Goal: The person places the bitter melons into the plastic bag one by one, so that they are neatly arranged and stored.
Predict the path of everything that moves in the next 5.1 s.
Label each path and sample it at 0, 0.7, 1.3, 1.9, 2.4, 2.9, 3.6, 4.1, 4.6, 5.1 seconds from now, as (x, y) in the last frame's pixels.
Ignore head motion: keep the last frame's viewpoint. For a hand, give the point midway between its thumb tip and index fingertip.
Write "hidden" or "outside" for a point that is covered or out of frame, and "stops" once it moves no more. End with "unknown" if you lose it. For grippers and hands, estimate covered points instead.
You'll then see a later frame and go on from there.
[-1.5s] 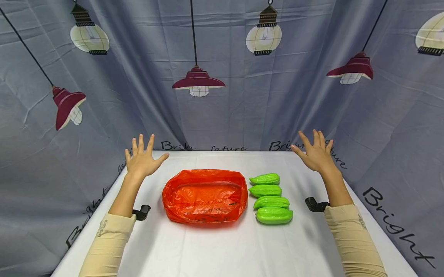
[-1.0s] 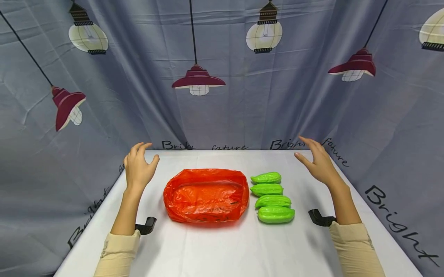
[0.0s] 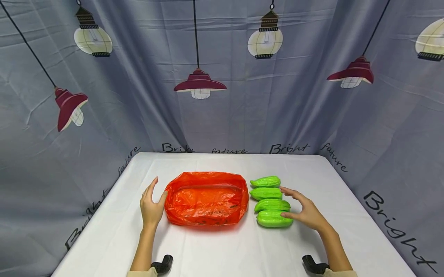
green bitter melon: (275, 219) (275, 219) (275, 219) (275, 217) (275, 219) (275, 221) (274, 222) (272, 220) (270, 213) (264, 208)
left hand: (164, 185) (172, 193) (171, 194) (173, 195) stops
right hand: (286, 202) (280, 213) (279, 215) (278, 218) (278, 221) (279, 222) (277, 224) (276, 222) (274, 215) (266, 209)

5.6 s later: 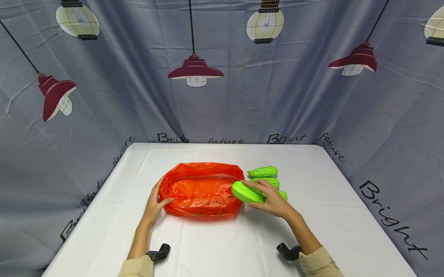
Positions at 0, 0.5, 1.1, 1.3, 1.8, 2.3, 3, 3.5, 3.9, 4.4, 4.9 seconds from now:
green bitter melon: (248, 193) (236, 182) (216, 177) (207, 178) (190, 183) (183, 189) (178, 192) stops
right hand: (249, 195) (237, 181) (219, 172) (210, 172) (192, 176) (185, 182) (180, 186) (180, 186) (181, 186) (189, 186) (209, 174)

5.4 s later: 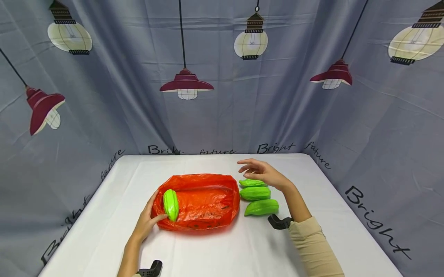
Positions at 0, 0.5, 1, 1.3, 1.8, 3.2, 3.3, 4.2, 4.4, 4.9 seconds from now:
green bitter melon: (262, 208) (262, 208) (262, 208) (262, 208) (263, 207) (262, 213) (262, 213) (248, 187) (244, 182) (228, 174)
right hand: (246, 171) (265, 188) (271, 199) (269, 202) (269, 208) (268, 213) (267, 214) (256, 189) (252, 184) (235, 176)

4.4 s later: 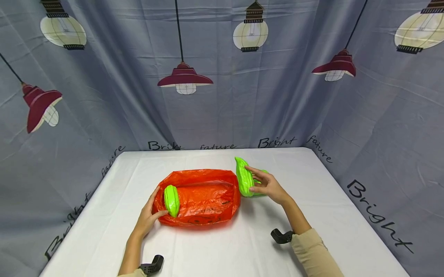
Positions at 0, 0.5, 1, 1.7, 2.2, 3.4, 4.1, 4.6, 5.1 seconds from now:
green bitter melon: (244, 178) (227, 170) (213, 175) (192, 189) (186, 197) (185, 201) stops
right hand: (252, 179) (235, 172) (219, 176) (196, 188) (187, 196) (184, 201) (190, 195) (219, 172) (249, 171)

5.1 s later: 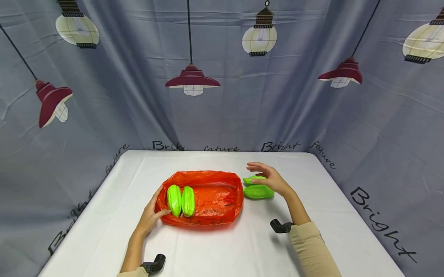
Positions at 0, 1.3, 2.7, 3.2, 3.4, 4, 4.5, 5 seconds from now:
green bitter melon: (259, 192) (257, 191) (257, 190) (259, 189) (259, 192) (255, 190) (246, 183) (239, 179)
right hand: (254, 174) (259, 191) (264, 192) (265, 192) (265, 193) (260, 191) (252, 184) (246, 179)

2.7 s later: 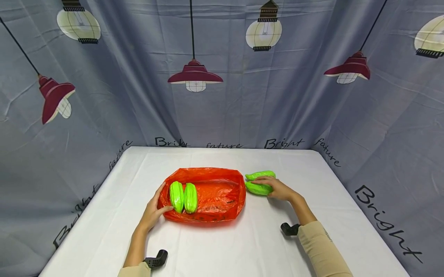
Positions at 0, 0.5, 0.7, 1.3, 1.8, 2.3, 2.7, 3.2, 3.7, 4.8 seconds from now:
green bitter melon: (260, 188) (261, 187) (262, 190) (257, 188) (249, 181) (242, 176) (233, 176) (222, 181) (213, 186) (203, 196)
right hand: (267, 189) (268, 190) (267, 191) (263, 189) (255, 182) (248, 177) (239, 177) (228, 180) (218, 185) (207, 193)

